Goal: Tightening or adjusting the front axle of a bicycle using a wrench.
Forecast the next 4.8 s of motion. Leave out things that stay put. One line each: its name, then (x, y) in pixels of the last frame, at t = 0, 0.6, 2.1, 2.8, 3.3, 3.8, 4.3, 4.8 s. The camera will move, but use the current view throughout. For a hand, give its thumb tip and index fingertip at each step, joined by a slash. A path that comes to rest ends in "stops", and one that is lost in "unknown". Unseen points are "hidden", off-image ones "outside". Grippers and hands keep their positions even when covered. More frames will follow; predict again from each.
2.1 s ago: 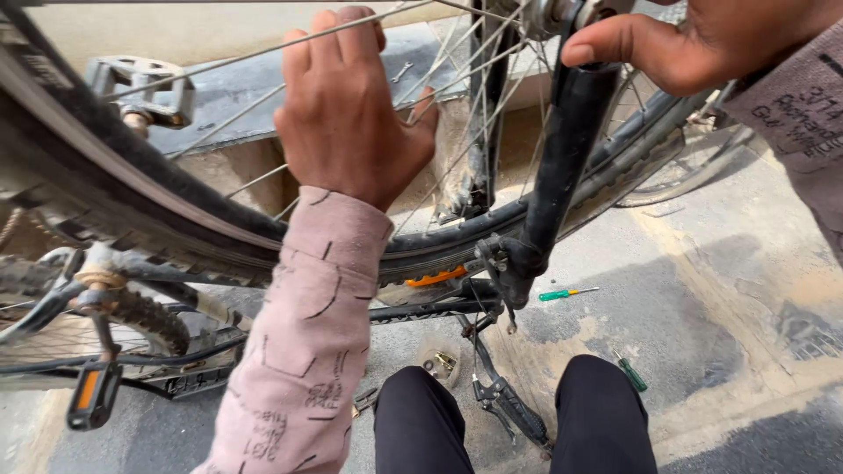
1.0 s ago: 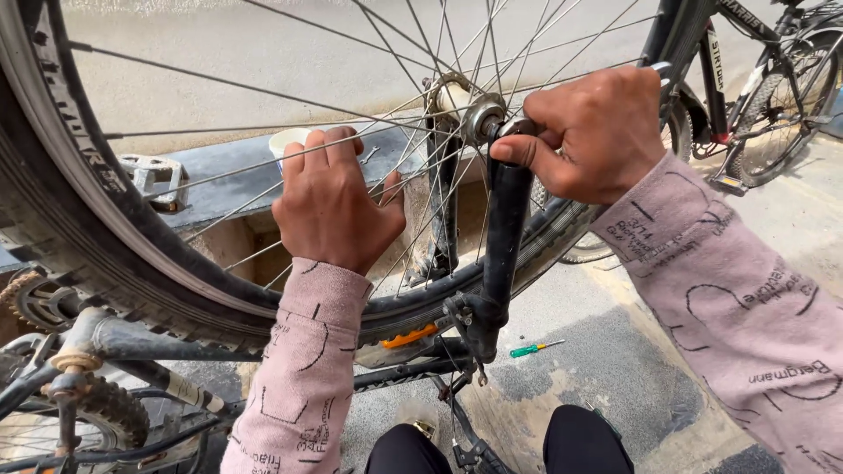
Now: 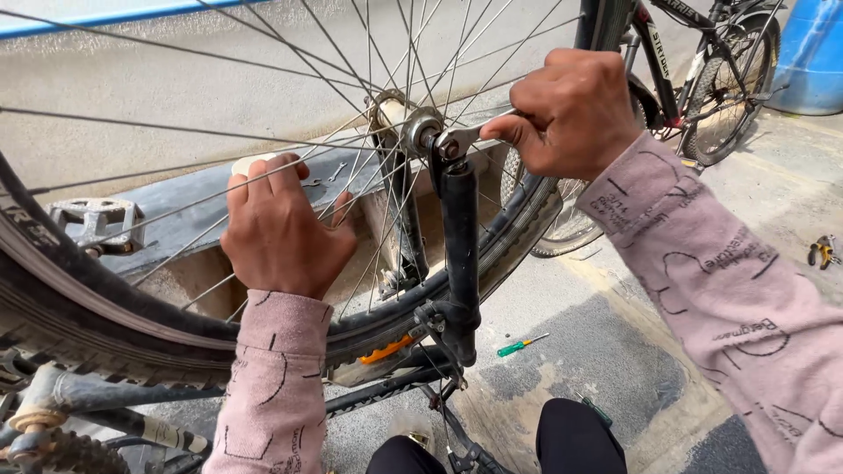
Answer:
silver open-end wrench: (477, 133) (475, 151) (482, 89) (466, 98) (464, 110) (468, 111) (493, 96) (470, 146)
dark axle nut: (450, 146) (451, 142) (467, 153) (467, 153) (467, 153) (467, 153) (454, 147) (449, 140)
right hand: (479, 126)/(552, 125) (484, 155)/(505, 189) (484, 119)/(524, 39) (489, 129)/(520, 42) (481, 144)/(513, 55) (482, 155)/(520, 78) (477, 156)/(546, 93) (471, 158)/(512, 185)

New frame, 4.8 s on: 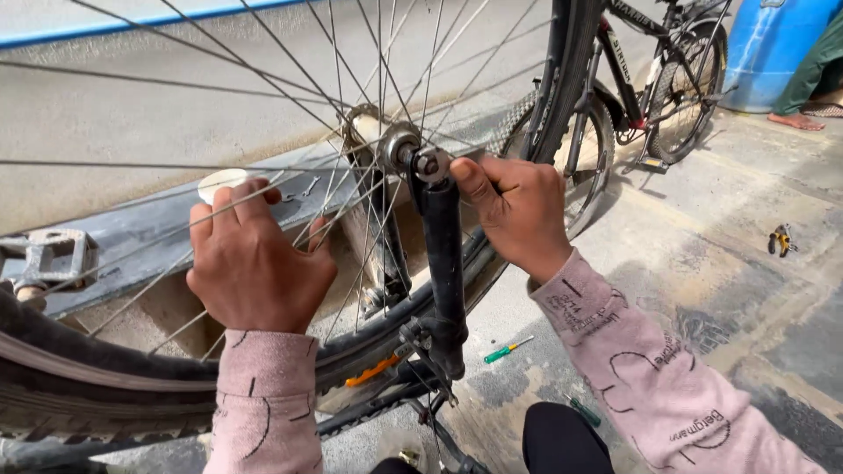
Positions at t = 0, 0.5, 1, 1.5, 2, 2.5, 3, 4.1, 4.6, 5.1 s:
silver open-end wrench: (448, 167) (507, 117) (452, 144) (422, 168) (423, 154) (426, 165) (446, 168) (419, 149) (421, 142) (422, 136)
dark axle nut: (427, 165) (454, 171) (454, 171) (454, 171) (454, 171) (443, 170) (425, 162) (434, 177) stops
left hand: (318, 221)/(271, 200) (316, 222)/(274, 199) (329, 229)/(278, 202) (328, 236)/(282, 211) (325, 241)/(281, 217) (321, 242)/(277, 203) (319, 228)/(272, 199) (325, 236)/(281, 205) (324, 243)/(277, 212) (327, 246)/(277, 214)
right hand: (449, 179)/(492, 203) (502, 129)/(553, 141) (448, 164)/(507, 66) (447, 175)/(482, 62) (449, 171)/(476, 79) (453, 169)/(490, 97) (464, 168)/(494, 205) (455, 146)/(479, 40) unknown

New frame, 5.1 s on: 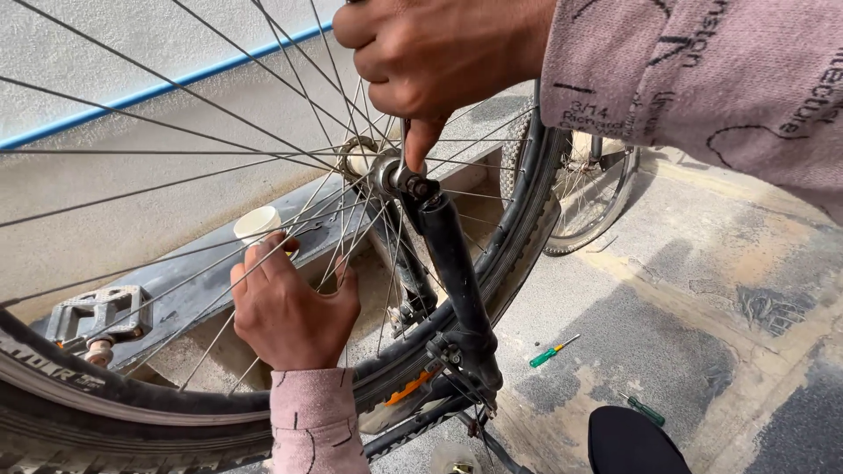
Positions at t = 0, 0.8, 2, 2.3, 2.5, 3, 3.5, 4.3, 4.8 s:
silver open-end wrench: (403, 145) (389, 171) (414, 174) (418, 151) (435, 140) (365, 149) (367, 148) (380, 176) (352, 135)
dark axle nut: (420, 188) (420, 188) (350, 191) (333, 208) stops
left hand: (335, 259)/(285, 237) (323, 262)/(280, 236) (306, 261)/(261, 242) (305, 257)/(259, 234) (305, 263)/(258, 235) (308, 268)/(259, 242) (311, 269)/(259, 241) (318, 273)/(260, 246) (319, 275)/(257, 251)
right hand: (438, 164)/(439, 65) (415, 171)/(423, 73) (410, 168)/(447, 190) (429, 146)/(476, 169) (438, 129)/(507, 124) (362, 161)/(420, 51) (381, 181)/(395, 47) (377, 187)/(406, 62) (364, 184)/(393, 42)

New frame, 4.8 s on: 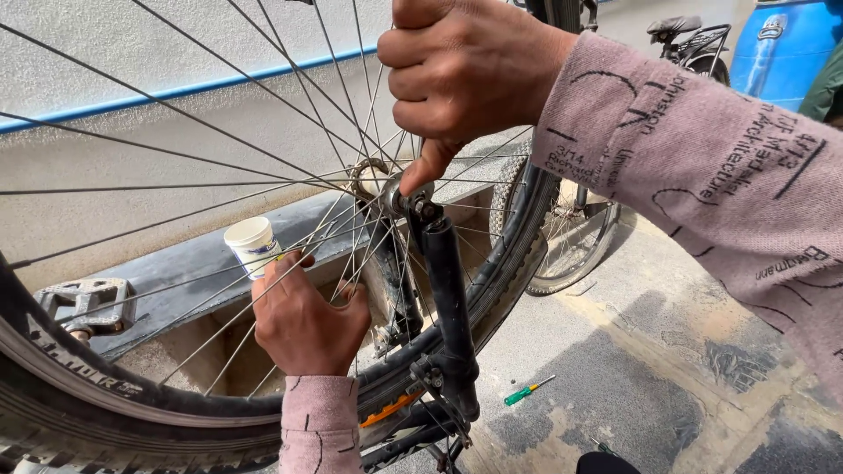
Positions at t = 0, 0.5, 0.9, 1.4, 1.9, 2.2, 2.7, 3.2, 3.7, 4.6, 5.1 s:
silver open-end wrench: (418, 158) (413, 167) (426, 194) (432, 188) (439, 184) (444, 183) (460, 201) (523, 148) (438, 174) (439, 188) (457, 183)
dark axle nut: (428, 211) (428, 211) (428, 211) (428, 211) (450, 199) (439, 203) (433, 207) (439, 201) (439, 201) (445, 212) (435, 198)
left hand: (346, 281)/(297, 252) (341, 274)/(299, 246) (347, 275)/(307, 246) (351, 278)/(314, 247) (351, 280)/(315, 252) (346, 280)/(311, 252) stops
right hand: (418, 199)/(463, 92) (404, 197)/(466, 98) (410, 208)/(468, 101) (376, 162)/(465, 121) (407, 116)/(460, 127) (439, 107)/(481, 140) (477, 171)/(496, 221) (545, 112)/(555, 168) (417, 159)/(496, 95) (377, 141)/(456, 119) (471, 108)/(495, 164)

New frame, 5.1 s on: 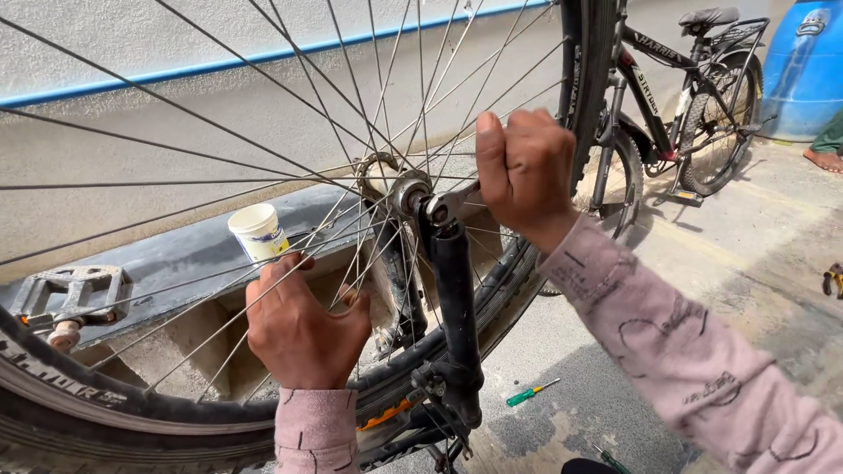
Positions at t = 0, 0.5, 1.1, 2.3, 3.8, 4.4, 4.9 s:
silver open-end wrench: (464, 198) (484, 177) (425, 188) (427, 183) (417, 183) (416, 183) (431, 186)
left hand: (338, 285)/(301, 256) (336, 277)/(297, 244) (340, 278)/(299, 249) (347, 266)/(306, 245) (346, 274)/(307, 253) (347, 274)/(309, 255) (356, 273)/(313, 255)
right hand: (484, 119)/(506, 179) (498, 141)/(517, 192) (392, 184)/(472, 99) (363, 144)/(462, 120) (404, 163)/(485, 103) (382, 159)/(462, 109) (370, 118)/(459, 118)

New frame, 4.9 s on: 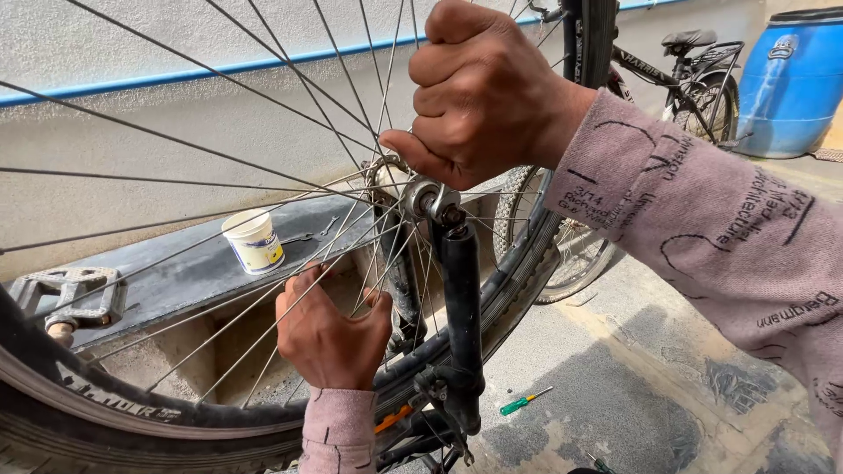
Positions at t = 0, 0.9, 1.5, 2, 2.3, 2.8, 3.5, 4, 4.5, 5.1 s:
silver open-end wrench: (448, 195) (477, 197) (446, 180) (426, 200) (430, 191) (432, 193) (438, 199) (450, 188) (463, 204) (434, 184)
dark axle nut: (453, 216) (449, 203) (436, 214) (436, 214) (436, 214) (436, 214) (446, 216) (444, 212) (436, 201) (426, 213)
right hand: (389, 130)/(475, 130) (497, 184)/(504, 238) (439, 144)/(537, 107) (403, 191)/(483, 102) (381, 156)/(466, 101) (386, 134)/(472, 110) (390, 127)/(471, 125) (441, 114)/(501, 148) (489, 171)/(500, 230) (409, 151)/(514, 94)

